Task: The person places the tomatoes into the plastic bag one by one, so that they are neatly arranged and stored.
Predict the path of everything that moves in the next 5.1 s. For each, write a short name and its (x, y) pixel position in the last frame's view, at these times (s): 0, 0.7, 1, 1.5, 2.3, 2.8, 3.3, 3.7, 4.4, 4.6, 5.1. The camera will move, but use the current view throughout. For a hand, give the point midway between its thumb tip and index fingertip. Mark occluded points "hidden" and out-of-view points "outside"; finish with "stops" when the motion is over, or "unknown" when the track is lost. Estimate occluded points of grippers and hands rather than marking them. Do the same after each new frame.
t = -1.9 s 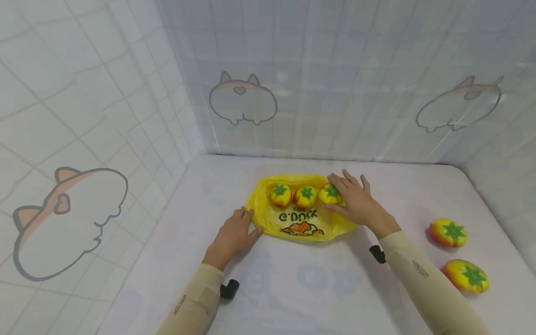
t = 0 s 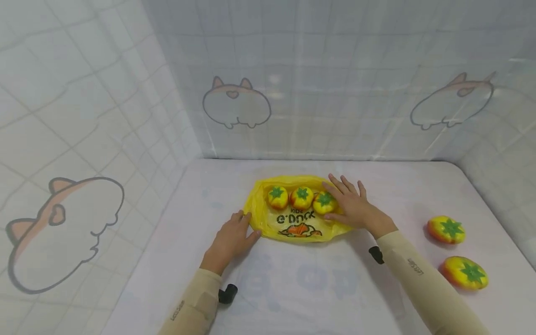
yellow-red tomato with green top: (446, 230) (446, 230) (446, 230) (446, 230) (446, 230) (446, 230) (443, 226) (441, 226) (426, 213) (417, 210) (393, 204)

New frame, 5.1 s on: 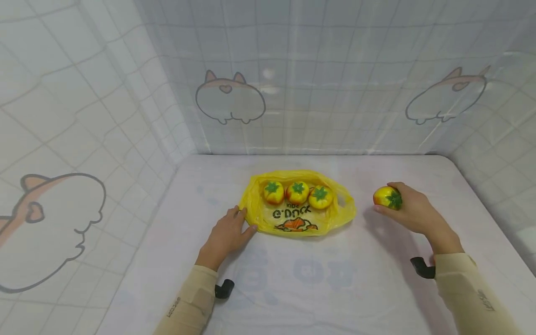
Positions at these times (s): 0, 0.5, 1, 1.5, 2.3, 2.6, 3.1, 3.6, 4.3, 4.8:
yellow-red tomato with green top: (388, 198) (373, 194) (357, 193) (332, 198) (306, 205) (296, 207) (286, 212) (282, 214) (278, 219) (278, 215)
right hand: (377, 197) (361, 193) (345, 192) (320, 196) (292, 206) (283, 208) (273, 213) (269, 215) (265, 221) (261, 220)

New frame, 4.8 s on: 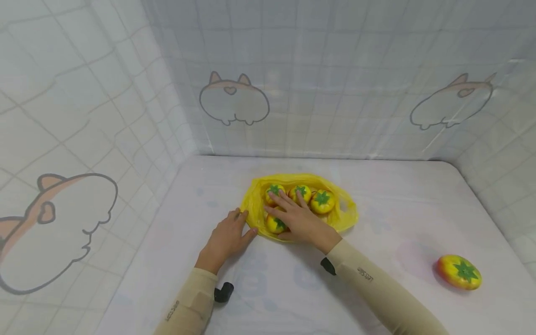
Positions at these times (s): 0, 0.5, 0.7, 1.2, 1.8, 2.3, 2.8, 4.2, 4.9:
right hand: (263, 223) (274, 218) unknown

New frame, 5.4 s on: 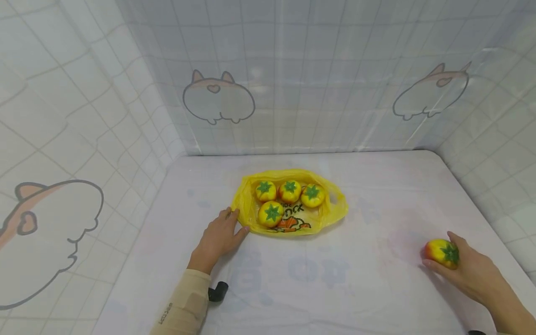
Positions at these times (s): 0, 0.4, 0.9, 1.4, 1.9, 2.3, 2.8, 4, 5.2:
yellow-red tomato with green top: (441, 254) (433, 241) (419, 225) (405, 215) (389, 209) (378, 206) (363, 200) (314, 203) (298, 214)
right hand: (436, 248) (427, 236) (411, 221) (396, 212) (379, 207) (367, 205) (353, 199) (303, 202) (286, 212)

